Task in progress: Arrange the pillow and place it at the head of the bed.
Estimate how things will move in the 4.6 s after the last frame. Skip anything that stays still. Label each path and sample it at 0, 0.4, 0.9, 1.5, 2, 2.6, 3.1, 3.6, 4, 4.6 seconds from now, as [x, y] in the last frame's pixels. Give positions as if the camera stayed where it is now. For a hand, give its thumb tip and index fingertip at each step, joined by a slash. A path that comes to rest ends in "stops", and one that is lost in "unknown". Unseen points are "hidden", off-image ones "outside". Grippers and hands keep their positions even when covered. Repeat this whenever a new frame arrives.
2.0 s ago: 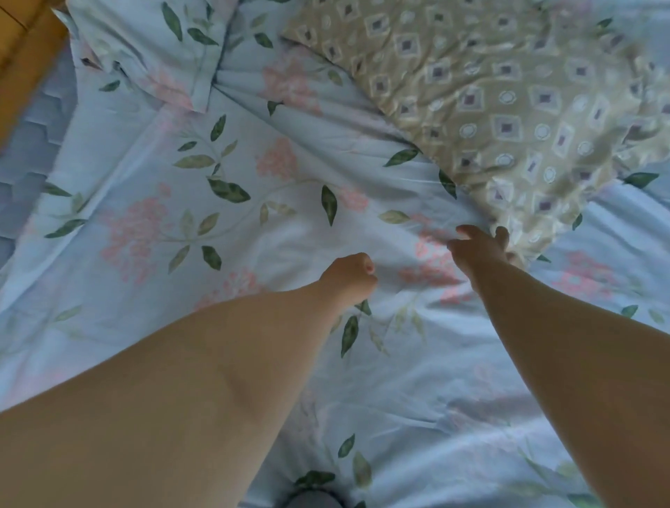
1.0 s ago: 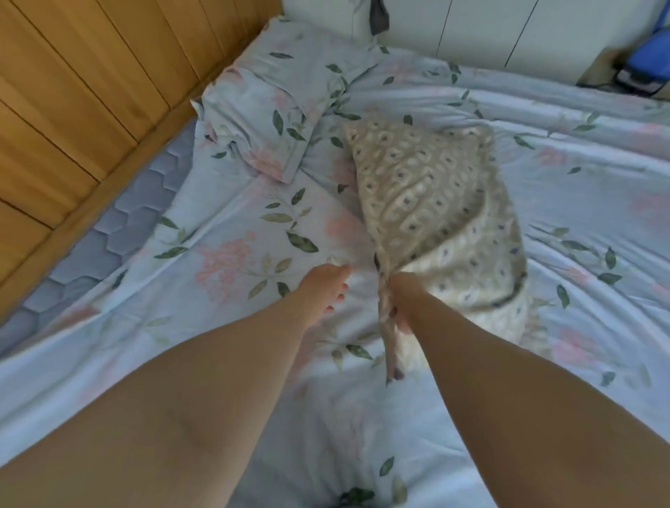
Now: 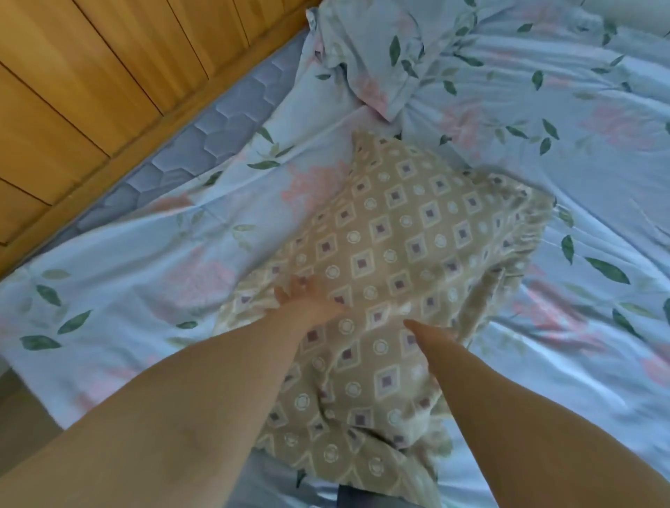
beige diamond-patterned pillow: [382, 299] [389, 288] [329, 290] outside [37, 275] [159, 266] [224, 262] [234, 260] stops
light blue floral bed sheet: [576, 241] [576, 241] [576, 241] [576, 241] [576, 241] [576, 241] [576, 241] [576, 241] [576, 241] [329, 135]
left hand: [352, 306]/[309, 274] [349, 312]/[294, 273] [269, 291]/[261, 288] outside [11, 214]/outside [79, 215]/[79, 216] [106, 209]/[110, 209] [129, 204]/[140, 205] [45, 184]/[59, 194] [143, 136]/[152, 142]
right hand: [392, 317]/[431, 335] [397, 295]/[418, 324] [357, 302]/[375, 309] [112, 329]/[153, 328] [160, 210]/[191, 221] [231, 260]/[249, 272] [295, 256]/[321, 284] [243, 226]/[272, 223] [148, 194]/[181, 191] [206, 131]/[228, 125]

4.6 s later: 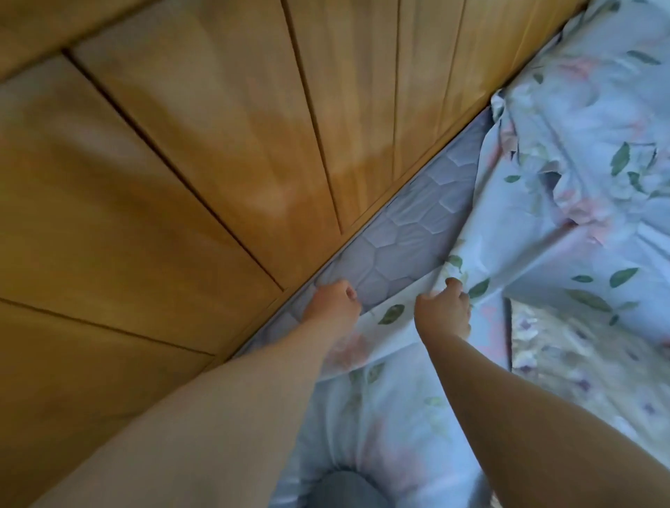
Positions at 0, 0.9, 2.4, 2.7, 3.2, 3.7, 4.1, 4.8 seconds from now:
light blue floral bed sheet: [523, 262] [476, 255] [463, 254] [449, 244] [433, 257] [387, 344] [362, 386] [308, 444]
left hand: [348, 297]/[352, 298] [321, 276]/[321, 281] [259, 290]/[273, 250] [270, 305]/[280, 297] [263, 334]/[273, 311] [230, 378]/[245, 338] [206, 425]/[209, 377] outside
right hand: [430, 297]/[448, 280] [357, 240]/[362, 245] unknown

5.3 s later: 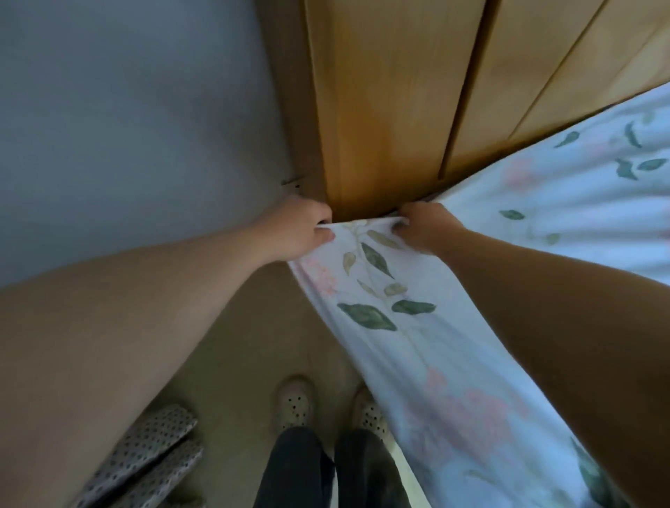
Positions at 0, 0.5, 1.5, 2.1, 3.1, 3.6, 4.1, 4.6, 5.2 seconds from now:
beige diamond-patterned pillow: outside outside outside outside outside outside [626, 424] [620, 421] outside
light blue floral bed sheet: [544, 225] [501, 249] [580, 268] [589, 289] [629, 380] stops
left hand: [335, 224]/[327, 225] [304, 225]/[299, 223] [416, 253]/[408, 222] [516, 354]/[506, 333] [566, 487]/[561, 457] [554, 504]/[538, 486] [598, 418]/[553, 405] outside/[645, 419] outside
right hand: [394, 221]/[396, 218] [371, 221]/[383, 213] [459, 332]/[467, 324] [586, 363]/[572, 356] outside outside outside outside outside

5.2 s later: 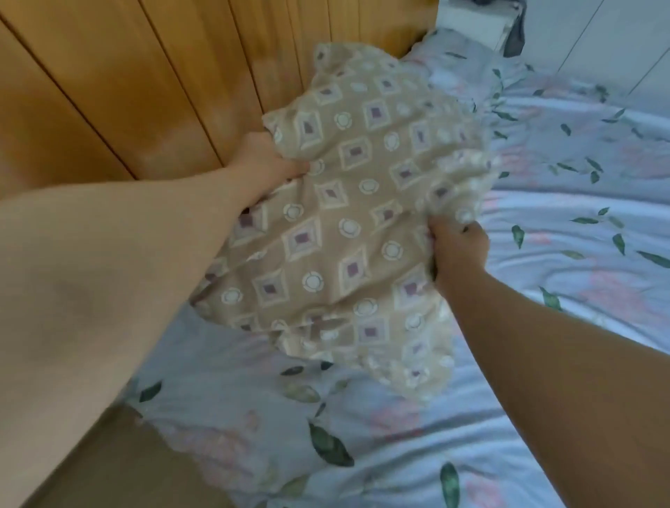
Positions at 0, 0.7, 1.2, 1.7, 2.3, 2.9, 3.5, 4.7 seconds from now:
beige diamond-patterned pillow: [356, 209] [313, 228] stops
light blue floral bed sheet: [544, 241] [544, 241] [544, 241] [527, 415] [501, 468] [424, 486] [377, 496] [229, 381]
left hand: [313, 162]/[296, 137] [338, 334]/[350, 317] [383, 485]/[383, 455] [385, 496]/[385, 502] outside outside outside [95, 391]/[95, 391]
right hand: [426, 220]/[435, 217] [385, 362]/[398, 346] outside/[433, 455] outside/[440, 499] outside outside outside [204, 454]/[208, 447]

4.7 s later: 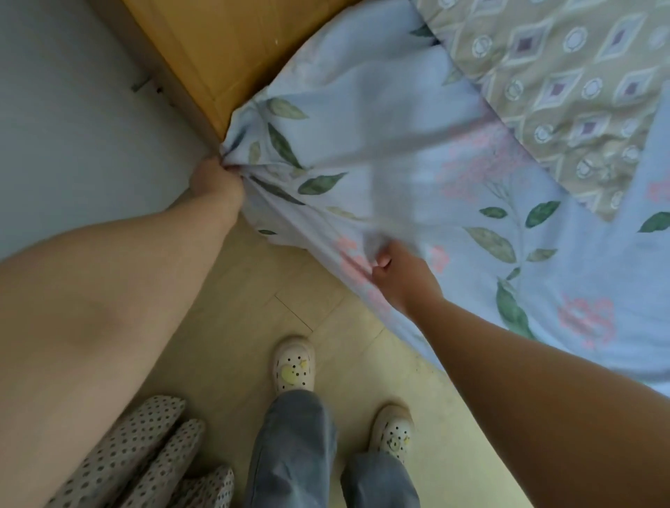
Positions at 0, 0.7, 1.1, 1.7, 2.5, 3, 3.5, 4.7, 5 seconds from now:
light blue floral bed sheet: [461, 189] outside outside outside outside outside outside outside outside
left hand: [229, 162]/[220, 165] [477, 360]/[475, 352] [568, 507]/[568, 489] outside outside outside outside outside outside
right hand: [379, 267]/[375, 261] [593, 421]/[574, 405] outside/[644, 507] outside outside outside outside outside outside

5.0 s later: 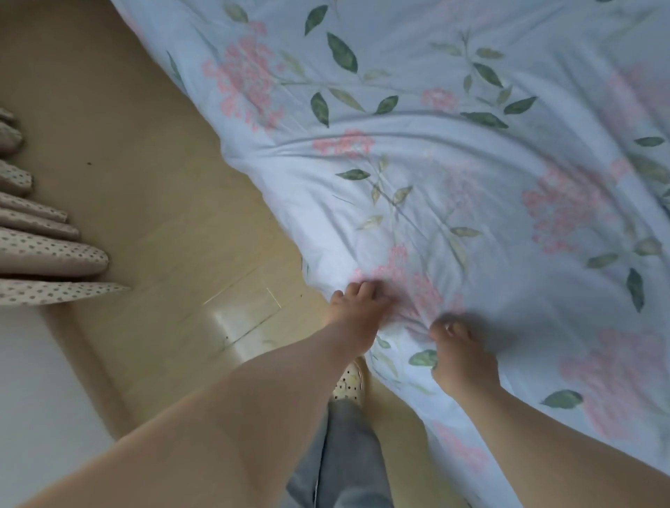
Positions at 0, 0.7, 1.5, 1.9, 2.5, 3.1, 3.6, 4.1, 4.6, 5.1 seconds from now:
light blue floral bed sheet: [471, 168] [510, 212] [532, 219] [547, 251] [569, 331] [601, 350] [591, 348] outside outside outside
left hand: [365, 320]/[391, 294] [423, 353]/[440, 330] [421, 405]/[421, 386] [485, 483]/[489, 460] outside outside outside outside unknown
right hand: [442, 355]/[436, 320] [478, 392]/[465, 377] [469, 451]/[481, 458] outside/[548, 482] outside outside outside outside unknown

